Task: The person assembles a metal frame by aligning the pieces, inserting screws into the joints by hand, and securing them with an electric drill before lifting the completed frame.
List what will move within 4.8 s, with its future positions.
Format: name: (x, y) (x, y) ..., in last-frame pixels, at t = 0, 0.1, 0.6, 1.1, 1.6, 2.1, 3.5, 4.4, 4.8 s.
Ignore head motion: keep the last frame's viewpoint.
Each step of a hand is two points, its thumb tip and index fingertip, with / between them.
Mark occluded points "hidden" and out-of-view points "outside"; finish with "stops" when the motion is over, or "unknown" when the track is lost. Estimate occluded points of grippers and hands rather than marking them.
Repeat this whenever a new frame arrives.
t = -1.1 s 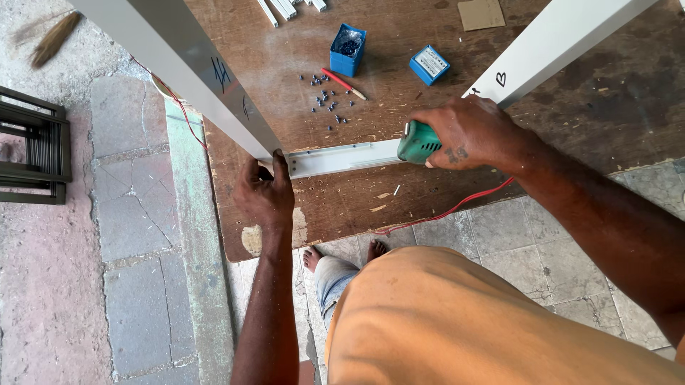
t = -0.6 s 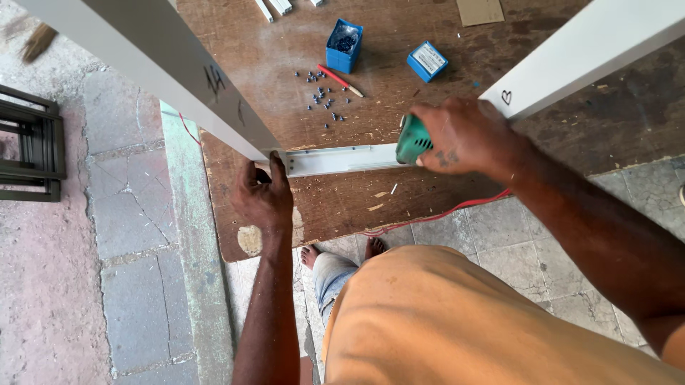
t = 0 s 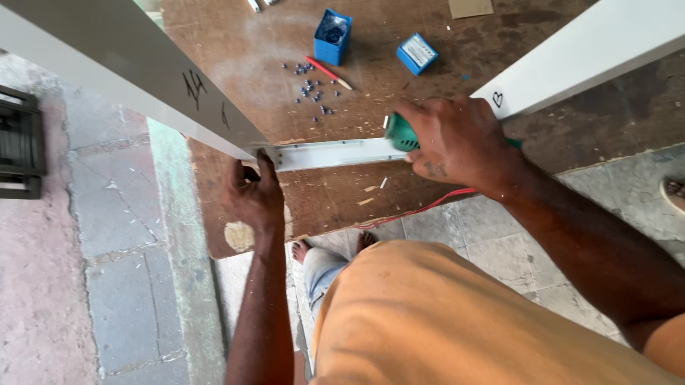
green electric drill with red cord: (405, 133) (408, 140) (448, 175) (458, 153) (451, 160) (452, 155) (449, 232) stops
white metal frame marked 14 B: (337, 153) (337, 155) (352, 160) (352, 151) (351, 149) (354, 150) (356, 161) stops
left hand: (260, 151)/(252, 147) (264, 153)/(253, 147) (267, 151)/(258, 150) (268, 154)/(259, 156) (272, 157)/(259, 158) (275, 160)/(253, 153) (321, 213)/(311, 194) (323, 215)/(307, 193) (324, 210)/(305, 189)
right hand: (421, 164)/(409, 116) (416, 165)/(409, 116) (449, 200)/(445, 153) (461, 180)/(457, 130) (454, 185)/(450, 136) (455, 182)/(450, 133) (471, 263)/(457, 208) (479, 259)/(462, 204) (470, 262)/(458, 207)

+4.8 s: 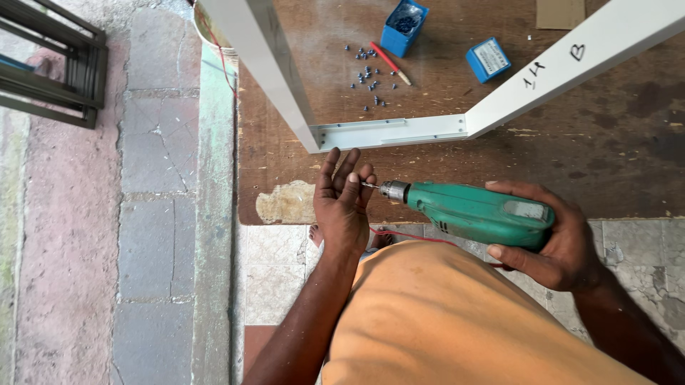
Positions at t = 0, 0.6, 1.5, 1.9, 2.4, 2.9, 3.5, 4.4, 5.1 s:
green electric drill with red cord: (479, 215) (495, 163) (454, 125) (441, 101) (417, 112) (410, 113) (429, 130) (567, 110) (597, 150)
white metal frame marked 14 B: (392, 132) (391, 123) (389, 122) (390, 120) (390, 119) (390, 118) (397, 113) (402, 112) (456, 162)
left hand: (352, 174)/(336, 150) (378, 141)/(375, 127) (381, 140)/(379, 134) (384, 139)/(381, 134) (378, 135)/(384, 129) (371, 135)/(383, 128) (382, 135)/(382, 127) (328, 141)/(288, 131) (338, 106)/(335, 96)
right hand: (496, 250)/(495, 193) (495, 185)/(510, 133) (442, 148)/(449, 98) (434, 126)/(429, 76) (420, 134)/(393, 91) (423, 131)/(380, 95) (444, 162)/(418, 111) (554, 125)/(606, 104) (513, 163)/(500, 154)

